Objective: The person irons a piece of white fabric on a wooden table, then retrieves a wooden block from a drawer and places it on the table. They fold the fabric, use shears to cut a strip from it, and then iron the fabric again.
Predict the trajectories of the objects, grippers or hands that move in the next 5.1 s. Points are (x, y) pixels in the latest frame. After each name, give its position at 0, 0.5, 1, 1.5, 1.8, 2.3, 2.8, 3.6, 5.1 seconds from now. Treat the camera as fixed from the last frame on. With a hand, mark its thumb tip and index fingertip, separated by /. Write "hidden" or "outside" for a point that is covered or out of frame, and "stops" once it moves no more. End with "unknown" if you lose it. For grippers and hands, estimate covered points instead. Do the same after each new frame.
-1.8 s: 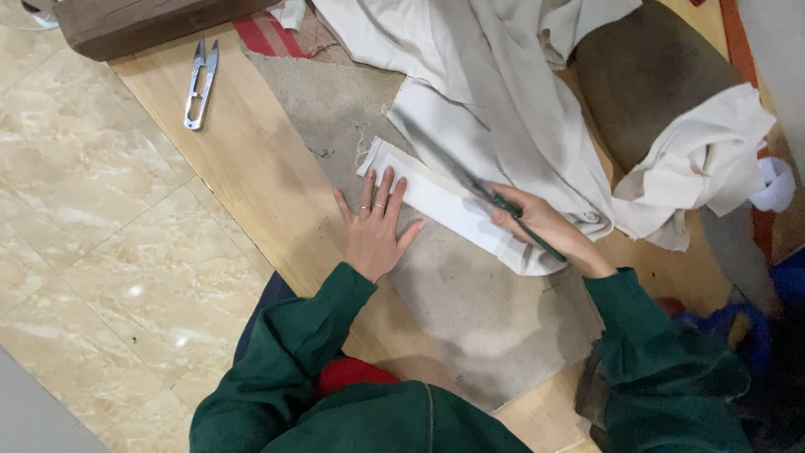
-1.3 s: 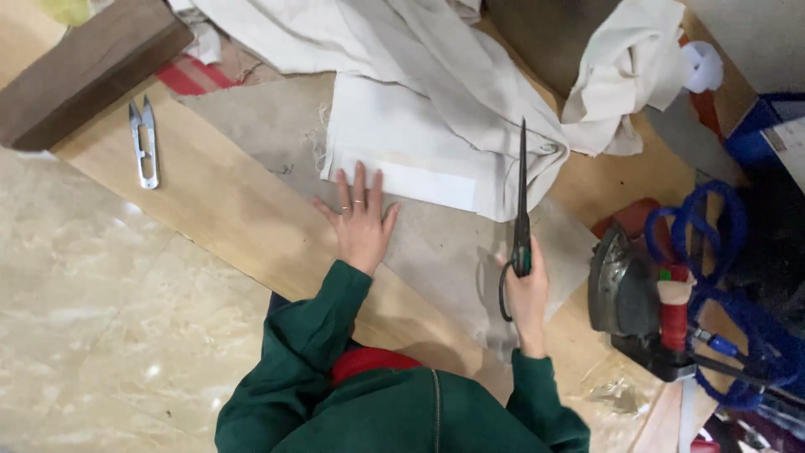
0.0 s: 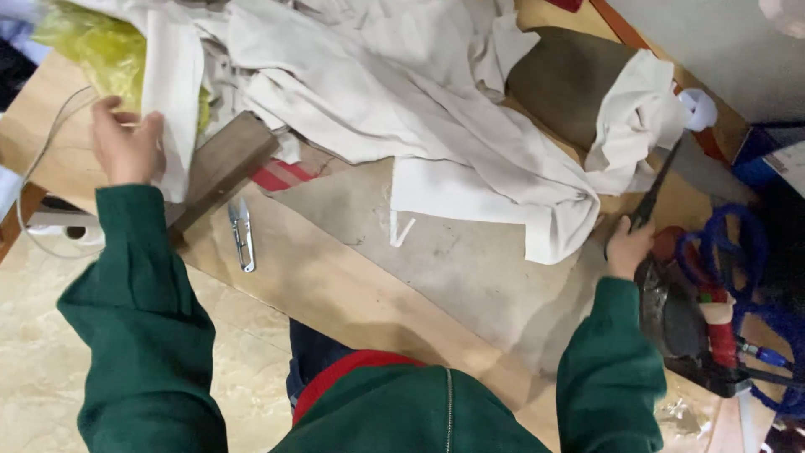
large dark-handled shears: (649, 201) (651, 177) (650, 193) stops
white fabric garment: (428, 132) (435, 133) (432, 135) (452, 141) (469, 147) (443, 117) (461, 125) (455, 113) (433, 109)
left hand: (158, 115)/(130, 103) (461, 210)/(470, 193) (529, 168)/(522, 167) (531, 229)/(545, 240) (576, 284)/(546, 281) (632, 188)/(610, 167) (580, 226)/(620, 187) (478, 78)/(481, 71) (463, 96)/(477, 94)
right hand: (629, 219)/(653, 218) (625, 203)/(654, 199) (470, 221)/(487, 214) (499, 245)/(494, 244) (566, 293)/(558, 285) (633, 218)/(635, 212) (703, 237)/(711, 240) (482, 283)/(500, 246) (424, 259)/(441, 230)

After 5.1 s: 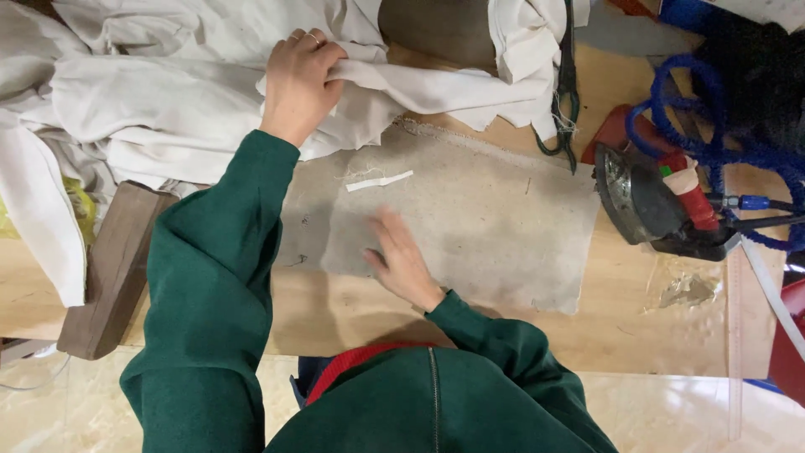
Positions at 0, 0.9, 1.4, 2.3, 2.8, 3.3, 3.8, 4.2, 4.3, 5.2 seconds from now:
white fabric garment: (314, 94) (316, 94) (314, 106) (369, 163) (371, 176) (386, 85) (372, 191) (380, 193) (381, 191) (370, 196)
left hand: (326, 73)/(337, 64) (323, 80)/(338, 65) (338, 99)/(352, 85) (375, 147)/(374, 140) (356, 172)/(354, 145) unknown
right hand: (367, 250)/(372, 215) (375, 244)/(375, 235) (412, 122)/(412, 117) (550, 232)/(553, 221) (514, 250)/(516, 246) (682, 147)/(682, 139) (539, 263)/(534, 263) (541, 239)/(542, 226) (539, 236)/(541, 224) (518, 270)/(521, 268)

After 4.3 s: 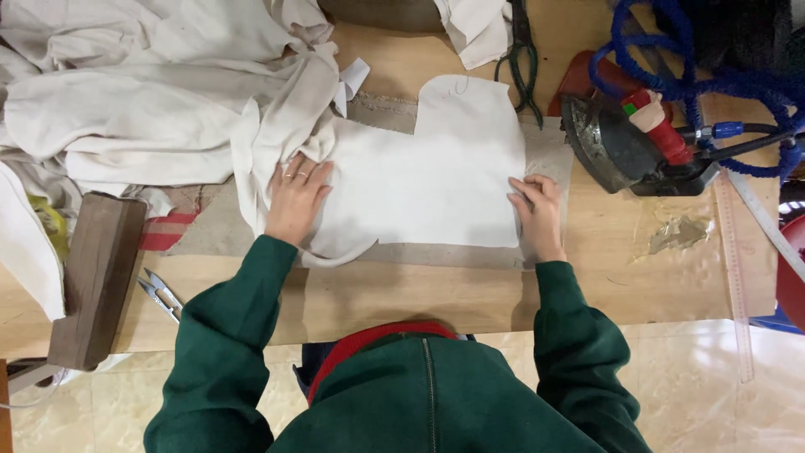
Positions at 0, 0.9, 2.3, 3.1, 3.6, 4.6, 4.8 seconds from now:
white fabric garment: (346, 170) (335, 176) (344, 170) (317, 195) (317, 199) (338, 185) (344, 176)
left hand: (329, 186)/(332, 165) (306, 241)/(310, 231) (311, 199)/(313, 204) (289, 205)/(291, 209) (344, 242)/(349, 230) (335, 141)/(321, 129) (361, 198)/(343, 179)
right hand: (512, 194)/(512, 182) (495, 231)/(498, 229) (518, 221)/(517, 206) (527, 212)/(533, 214) (549, 292)/(547, 290) (514, 154)/(520, 155) (520, 168)/(528, 168)

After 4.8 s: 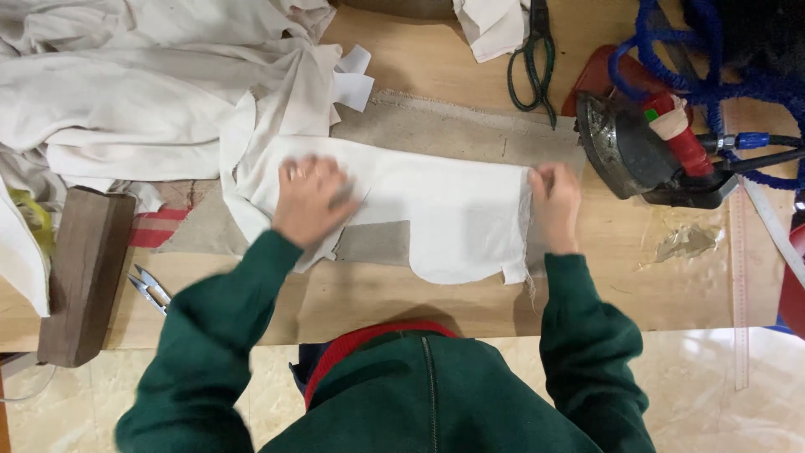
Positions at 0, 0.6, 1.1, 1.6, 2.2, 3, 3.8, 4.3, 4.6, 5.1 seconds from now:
left hand: (363, 201)/(345, 180) (352, 229)/(344, 231) (393, 222)/(388, 214) (340, 201)/(326, 176) (359, 230)/(351, 227) (375, 212)/(370, 203) (382, 217)/(383, 211) (359, 199)/(349, 171) (407, 216)/(401, 182) (402, 195)/(391, 168)
right hand: (531, 174)/(540, 175) (531, 208)/(537, 213) (511, 206)/(518, 190) (511, 204)/(529, 179) (511, 216)/(508, 213) (531, 199)/(538, 195) (516, 193)/(527, 182) (503, 197)/(520, 169) (494, 217)/(503, 186) (500, 221)/(506, 187)

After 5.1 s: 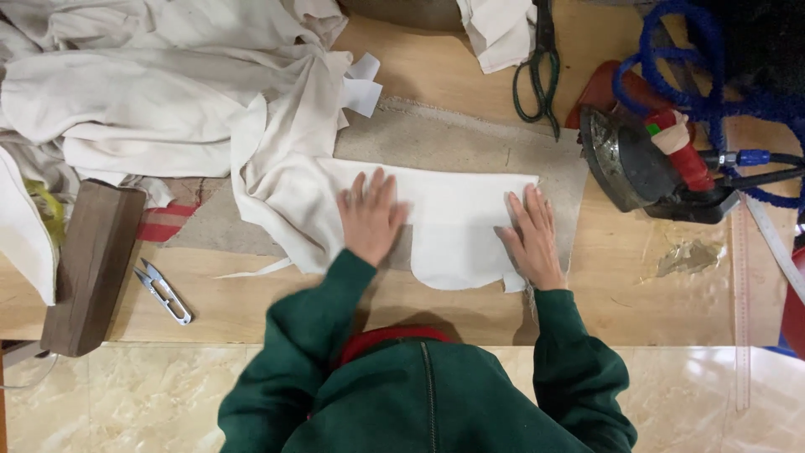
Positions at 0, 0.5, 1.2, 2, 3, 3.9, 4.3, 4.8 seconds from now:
white fabric garment: (346, 182) (357, 197) stops
white rectangular interfacing strip: (361, 86) (384, 96) (455, 225) (467, 202) stops
left hand: (405, 200)/(395, 173) (405, 106)/(400, 107) (416, 219)/(412, 217) (396, 200)/(405, 204) (400, 210)/(390, 215) (399, 203)/(391, 207) stops
right hand: (501, 228)/(508, 195) (510, 235)/(506, 206) (512, 226)/(513, 226) (532, 211)/(524, 204) (523, 216)/(528, 220) stops

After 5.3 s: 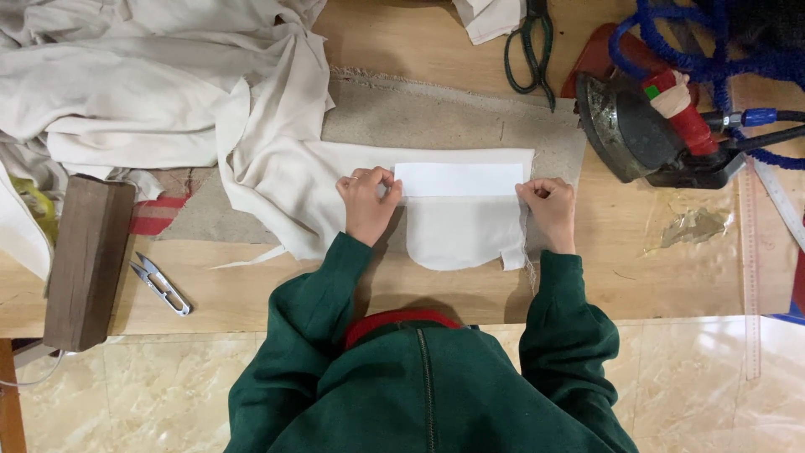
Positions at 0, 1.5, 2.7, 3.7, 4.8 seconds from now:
steam iron with red handle: (649, 127) (649, 127) (649, 127) (649, 127) (501, 193)
left hand: (399, 183)/(394, 190) (390, 181)/(386, 190) (415, 224)/(404, 186) (426, 231)/(401, 198) (429, 231)/(412, 193)
right hand: (519, 187)/(524, 192) (536, 182)/(526, 188) (485, 213)/(493, 179) (624, 130)/(669, 92) (490, 211)/(512, 176)

